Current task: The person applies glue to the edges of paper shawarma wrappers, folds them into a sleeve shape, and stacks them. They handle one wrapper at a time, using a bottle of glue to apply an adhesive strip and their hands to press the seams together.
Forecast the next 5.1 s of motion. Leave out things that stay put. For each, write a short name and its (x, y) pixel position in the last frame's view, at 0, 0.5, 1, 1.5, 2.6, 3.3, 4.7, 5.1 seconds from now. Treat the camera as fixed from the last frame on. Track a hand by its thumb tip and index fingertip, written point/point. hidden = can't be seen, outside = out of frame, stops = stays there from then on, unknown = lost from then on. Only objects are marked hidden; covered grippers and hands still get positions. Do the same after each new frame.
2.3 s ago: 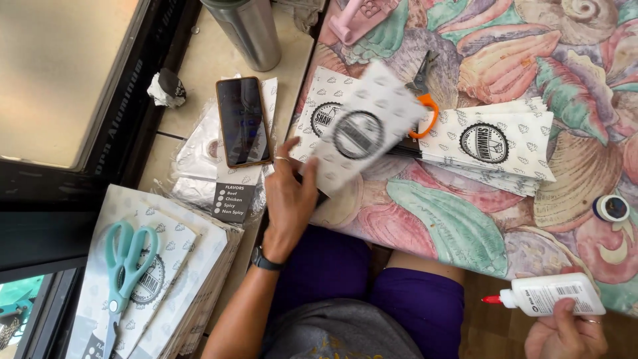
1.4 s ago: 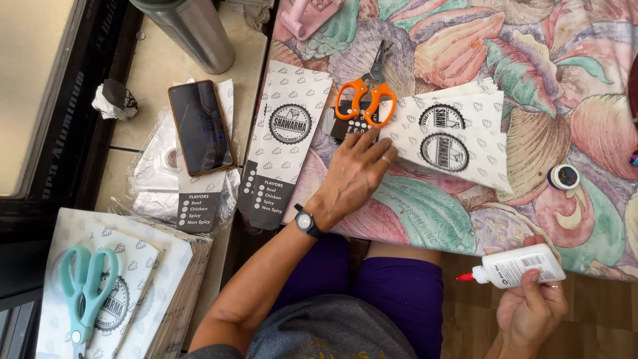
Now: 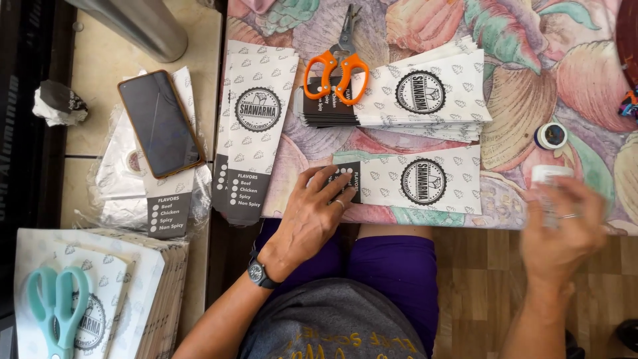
white glue bottle with red tip: (551, 187) (549, 201) (549, 201) (549, 201) (549, 201) (549, 201) (591, 211) (535, 206)
left hand: (342, 195)/(352, 189) (328, 202)/(336, 193) (331, 204)/(344, 194) (336, 202)/(345, 199) (326, 198)/(317, 167) (333, 202)/(348, 160) (362, 195)/(367, 194) (364, 181)/(355, 187)
right hand: (534, 189)/(538, 186) (456, 210)/(452, 207) (457, 207)/(454, 208) (396, 192)/(395, 172) (394, 200)/(401, 154) (424, 210)/(443, 148) (579, 222)/(594, 206) (523, 213)/(557, 204)

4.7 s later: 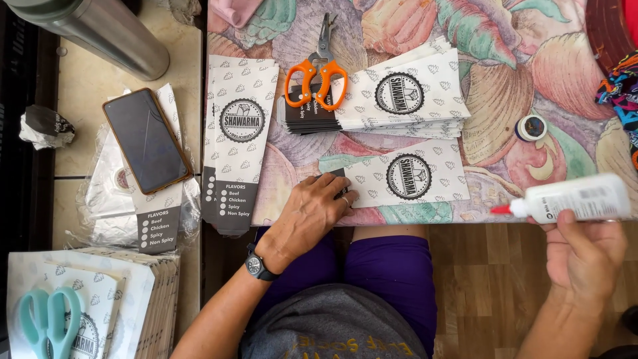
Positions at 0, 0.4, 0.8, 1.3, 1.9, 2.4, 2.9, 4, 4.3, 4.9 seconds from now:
white glue bottle with red tip: (570, 201) (517, 199) (531, 203) (412, 205) (406, 204) (373, 234) (476, 224) (470, 227) (537, 205) (535, 186)
printed paper shawarma wrapper: (393, 178) (394, 180) (392, 180) (390, 176) (388, 178) (388, 182) (389, 181) (386, 181) (382, 207) (234, 141)
left hand: (347, 199)/(351, 197) (347, 186)/(339, 192) (347, 183)/(336, 187) (338, 173)/(333, 176) (343, 187)/(341, 184) (343, 212)/(346, 207) (340, 211)/(348, 205) (346, 227)/(333, 218) (339, 216)/(355, 197) (218, 172)/(198, 156)
right hand: (562, 212)/(575, 196) (508, 207)/(539, 196) (521, 208)/(554, 197) (410, 213)/(431, 202) (411, 216)/(432, 191) (378, 237)/(375, 200) (489, 228)/(492, 195) (486, 224)/(474, 197) (546, 201)/(554, 179) (402, 135)/(392, 106)

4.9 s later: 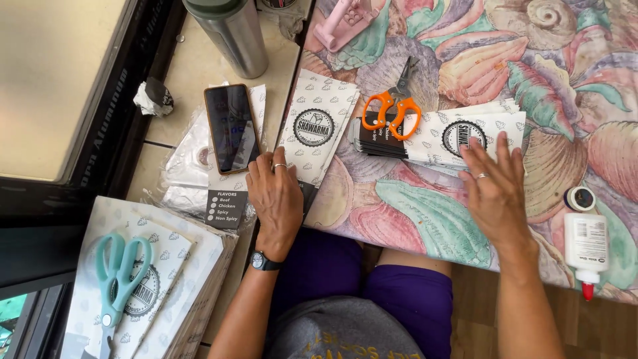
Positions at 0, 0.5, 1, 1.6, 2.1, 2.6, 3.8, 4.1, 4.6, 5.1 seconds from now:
printed paper shawarma wrapper: (447, 139) (437, 216) (439, 215) (436, 205) (433, 198) (438, 223) stops
printed paper shawarma wrapper: hidden hidden hidden (433, 231) (434, 209) (435, 188) stops
left hand: (289, 168)/(279, 150) (398, 233)/(400, 213) (398, 234)/(397, 220) (393, 233)/(396, 205) (389, 208)/(396, 205) (378, 234)/(386, 226) (378, 234)/(393, 229) (378, 232)/(394, 230) (385, 230)/(394, 231) (425, 218)/(427, 196)
right hand: (463, 174)/(461, 147) (447, 245)/(453, 230) (562, 257)/(604, 251) (473, 248)/(484, 227) (482, 233)/(476, 229) (482, 258)/(480, 254) (466, 245)/(469, 245) (465, 249)/(468, 248) (447, 239)/(448, 219) (443, 243)/(456, 201)

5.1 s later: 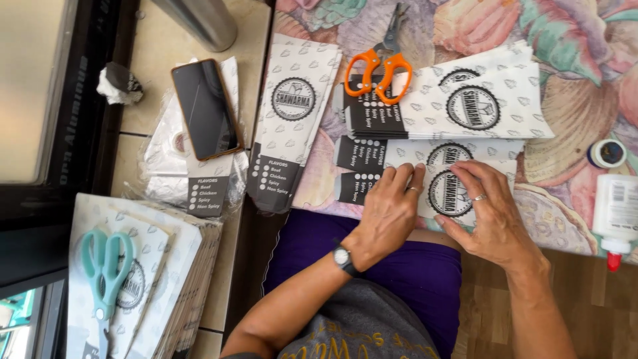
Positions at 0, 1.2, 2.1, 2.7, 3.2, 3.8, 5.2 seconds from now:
white glue bottle with red tip: (617, 212) (617, 212) (625, 225) (558, 239) (551, 239) (400, 215) (499, 257)
printed paper shawarma wrapper: (431, 192) (429, 193) (432, 191) (436, 190) (435, 187) (438, 179) (436, 194)
left hand: (418, 189)/(420, 165) (345, 202)/(342, 168) (392, 209)/(397, 195) (395, 184)/(388, 186) (394, 178)/(384, 181) (391, 171)/(385, 174) (376, 226)/(386, 204)
right hand: (439, 215)/(452, 168) (470, 236)/(514, 179) (614, 226)/(630, 222) (543, 243)/(582, 236) (536, 243)/(575, 240) (381, 220)/(405, 206) (506, 262)/(517, 226)

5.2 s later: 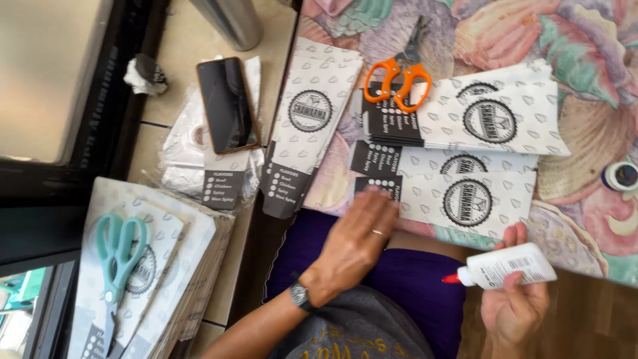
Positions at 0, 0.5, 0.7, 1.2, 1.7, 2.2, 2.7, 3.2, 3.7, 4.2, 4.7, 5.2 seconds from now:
white glue bottle with red tip: (506, 266) (575, 276) (581, 277) (610, 267) (612, 240) stops
printed paper shawarma wrapper: (447, 199) (389, 140) (308, 112) (311, 117) stops
printed paper shawarma wrapper: (444, 164) (444, 164) (444, 164) (439, 173) (443, 192) stops
left hand: (386, 227)/(397, 206) (329, 167)/(324, 163) (278, 142)/(272, 133) (389, 185)/(397, 166) (373, 204)/(385, 196) (374, 206)/(384, 195) (374, 206)/(387, 197) (382, 209)/(388, 202) (397, 201)/(407, 186) (381, 192)/(358, 164) (366, 196)/(354, 165) (366, 196)/(352, 163)
right hand: (513, 271)/(526, 237) (605, 279)/(625, 252) (609, 282)/(617, 251) (614, 260)/(636, 253) (508, 232)/(504, 227) (497, 229)/(496, 224) (501, 225)/(499, 223) (453, 207)/(451, 200) (440, 212)/(453, 165) (440, 212)/(452, 168) (489, 214)/(500, 167) (499, 227)/(506, 212)

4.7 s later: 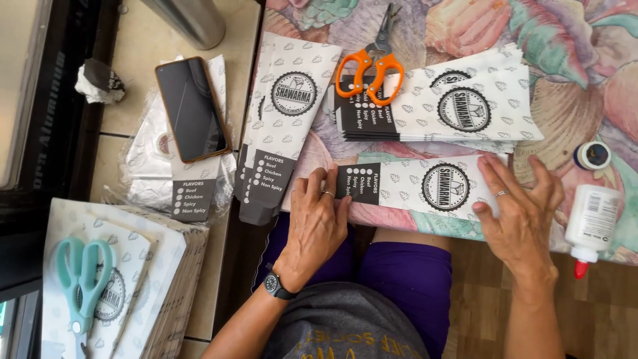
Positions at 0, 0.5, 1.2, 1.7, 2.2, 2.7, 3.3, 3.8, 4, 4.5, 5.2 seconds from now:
white glue bottle with red tip: (592, 222) (592, 222) (624, 246) (539, 232) (531, 231) (404, 207) (584, 209) (569, 213) stops
left hand: (349, 197)/(334, 166) (349, 197)/(331, 164) (368, 196)/(381, 192) (378, 181)/(367, 192) (375, 179)/(362, 182) (372, 175)/(365, 176) (370, 202)/(370, 199) (348, 206)/(355, 198) (348, 205)/(355, 198) (369, 219)/(375, 204) (380, 207)/(353, 156)
right hand: (473, 207)/(481, 158) (483, 217)/(489, 202) (616, 253)/outside (529, 237)/(566, 227) (524, 234)/(557, 229) (397, 214)/(419, 203) (597, 203)/(597, 213) (479, 216)/(475, 215) (478, 214)/(475, 213) (419, 205)/(428, 158) (454, 212)/(492, 152)

